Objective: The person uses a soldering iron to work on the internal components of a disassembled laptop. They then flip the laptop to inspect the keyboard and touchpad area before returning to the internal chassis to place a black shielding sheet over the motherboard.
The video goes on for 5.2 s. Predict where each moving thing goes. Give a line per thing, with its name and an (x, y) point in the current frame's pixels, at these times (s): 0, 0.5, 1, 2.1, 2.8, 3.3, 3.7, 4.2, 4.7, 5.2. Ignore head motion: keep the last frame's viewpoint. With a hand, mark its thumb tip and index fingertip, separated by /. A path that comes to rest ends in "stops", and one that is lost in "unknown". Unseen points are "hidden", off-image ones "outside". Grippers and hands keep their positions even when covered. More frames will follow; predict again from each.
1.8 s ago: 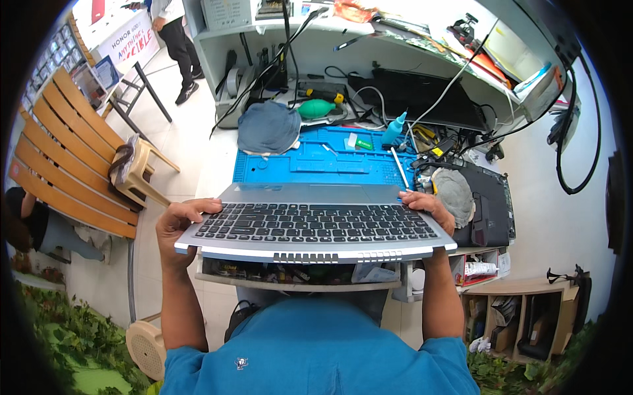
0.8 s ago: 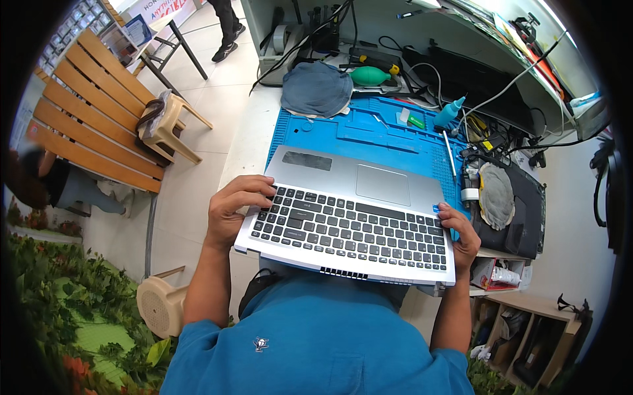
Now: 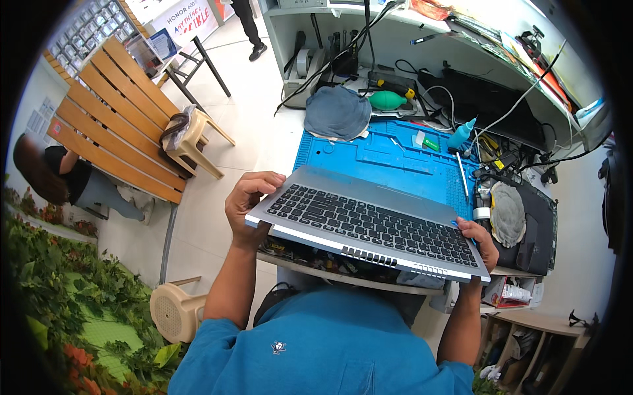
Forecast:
silver laptop top case with keyboard: (372, 218) (374, 217) (375, 216) (376, 213) (380, 218) (379, 224) (355, 198) (311, 172) (328, 180) (347, 205)
left hand: (287, 201)/(272, 192) (285, 210)/(279, 196) (288, 204)/(283, 193) (290, 202)/(277, 189) (257, 209)/(261, 188) (283, 192)/(276, 187) (246, 139)/(271, 125) (298, 172)/(323, 170) (300, 181)/(323, 180) (296, 185)/(317, 185)
right hand: (455, 242)/(464, 234) (458, 238)/(465, 231) (457, 237)/(464, 231) (461, 236)/(466, 228) (455, 238)/(462, 228) (448, 242)/(462, 241) (449, 276)/(458, 283) (315, 287)/(316, 279) (420, 131)/(446, 115) (449, 186)/(438, 189)

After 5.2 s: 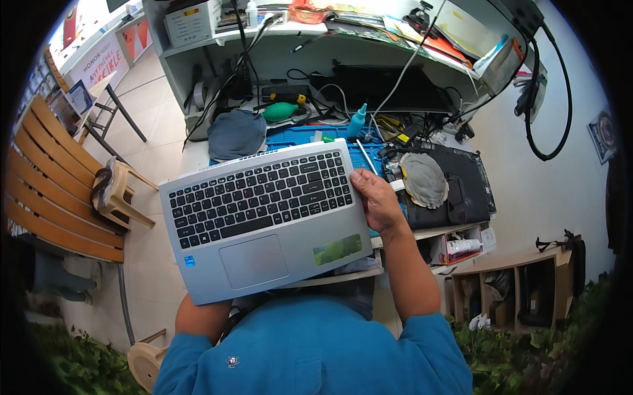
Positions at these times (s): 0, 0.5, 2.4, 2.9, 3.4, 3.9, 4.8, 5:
silver laptop top case with keyboard: (263, 217) (281, 217) (291, 188) (291, 191) (290, 192) (292, 192) (291, 196) (290, 197)
left hand: (214, 212)/(234, 206) (205, 216)/(224, 210) (240, 186)/(201, 164) (251, 185)/(207, 161) (240, 184)/(208, 163) (232, 185)/(210, 164) (226, 180)/(210, 172) (217, 181)/(209, 172)
right hand: (354, 171)/(344, 177) (363, 175)/(352, 179) (376, 171)/(368, 164) unknown

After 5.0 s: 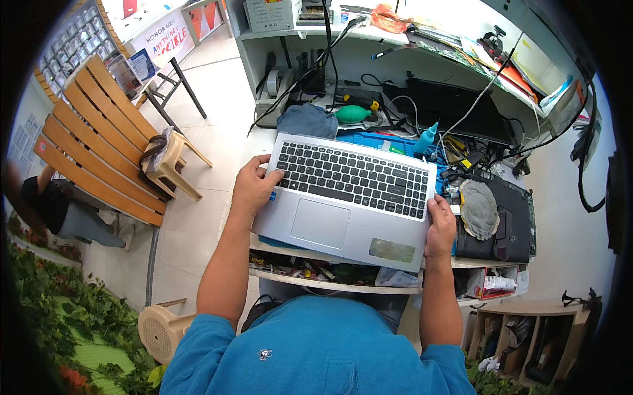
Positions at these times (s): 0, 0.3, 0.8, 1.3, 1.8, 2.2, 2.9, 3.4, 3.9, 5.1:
left hand: (279, 171)/(272, 160) (278, 168)/(272, 162) (275, 180)/(271, 164) (267, 176)/(265, 158) (266, 181)/(260, 160) (270, 189)/(260, 163) (247, 181)/(254, 166) (249, 182)/(257, 170) (256, 183)/(263, 170) (256, 186)/(261, 166)
right hand: (431, 200)/(425, 192) (431, 200)/(425, 193) (430, 200)/(424, 192) (405, 207)/(415, 193) (393, 205)/(413, 192) (379, 205)/(436, 184) (426, 189)/(424, 181) (427, 190)/(426, 183) (430, 194)/(428, 187) (442, 192)/(440, 182)

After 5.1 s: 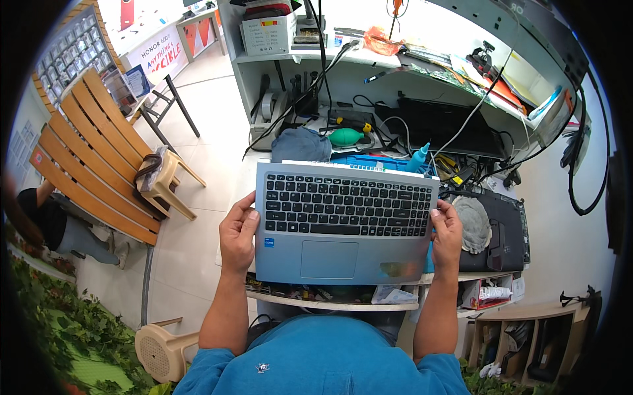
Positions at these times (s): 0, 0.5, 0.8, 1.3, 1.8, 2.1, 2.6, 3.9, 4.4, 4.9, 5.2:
silver laptop top case with keyboard: (346, 225) (350, 221) (349, 222) (346, 230) (346, 229) (346, 228) (347, 229) (270, 197) (382, 253) (356, 250) (355, 247)
left hand: (254, 211)/(258, 191) (255, 214)/(256, 192) (256, 214)/(256, 192) (254, 211)/(261, 197) (252, 205)/(261, 191) (251, 204)/(261, 192) (252, 205)/(261, 193) (273, 90)/(270, 71) (476, 214)/(444, 167) (276, 219)/(268, 217) (275, 226)/(271, 227)
right hand: (435, 210)/(432, 200) (444, 205)/(442, 195) (443, 205)/(440, 194) (430, 208)/(428, 200) (425, 213)/(421, 202) (426, 213)/(421, 206) (426, 213)/(421, 205) (300, 229)/(298, 216) (479, 231)/(431, 208) (428, 247)/(425, 236) (429, 243)/(429, 230)

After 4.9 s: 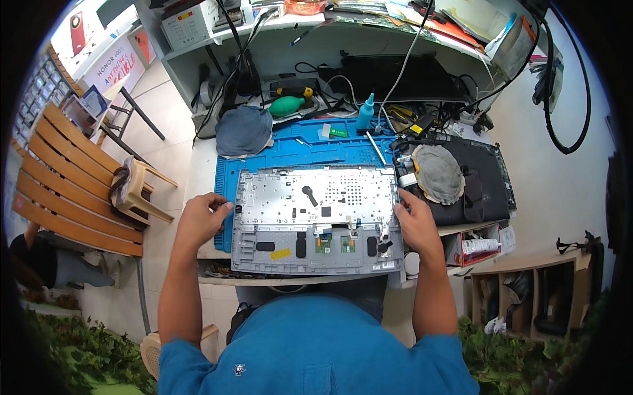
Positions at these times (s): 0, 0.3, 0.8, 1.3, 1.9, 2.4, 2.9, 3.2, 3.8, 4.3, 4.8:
left hand: (228, 201)/(222, 201) (231, 209)/(228, 211) (227, 210)/(224, 213) (225, 209)/(223, 210) (268, 216)/(275, 199) (278, 211)/(286, 200) (262, 190)/(269, 180) (228, 187)/(221, 177) (229, 196)/(227, 186) (258, 201)/(255, 188) (255, 192)/(252, 177)
right hand: (395, 204)/(391, 193) (395, 199)/(395, 186) (389, 199)/(388, 187) (386, 201)/(387, 189) (360, 211)/(353, 204) (351, 210)/(347, 204) (347, 208)/(343, 197) (391, 200)/(393, 192) (391, 202)/(392, 200) (365, 207)/(357, 196) (407, 114)/(405, 110)

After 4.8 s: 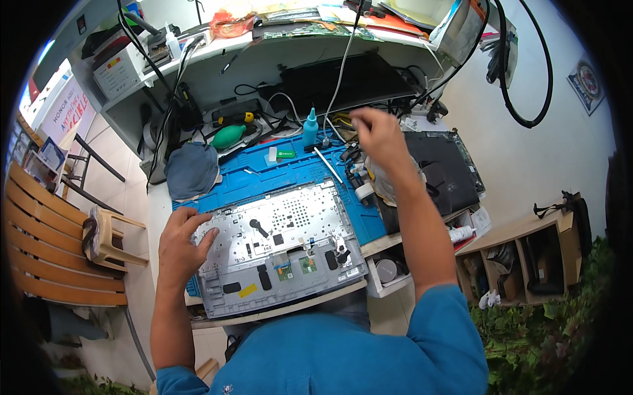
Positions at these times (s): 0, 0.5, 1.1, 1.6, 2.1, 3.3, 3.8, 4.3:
black perforated shielding sheet: (299, 91) (299, 91) (301, 90) (306, 79) (329, 78) (298, 185) (285, 194) (284, 208)
left hand: (214, 234)/(208, 219) (193, 252)/(186, 238) (185, 255)/(175, 242) (184, 258)/(175, 246) (188, 259)/(180, 247) (238, 223)/(231, 192) (236, 214)/(230, 195) (240, 228)/(233, 208)
right hand: (354, 122)/(351, 118) (332, 85)/(349, 78) (325, 86)/(343, 78) (327, 73)/(325, 73) (357, 63)/(359, 63) (344, 194)/(349, 178) (332, 203)/(332, 198) (333, 214)/(340, 209)

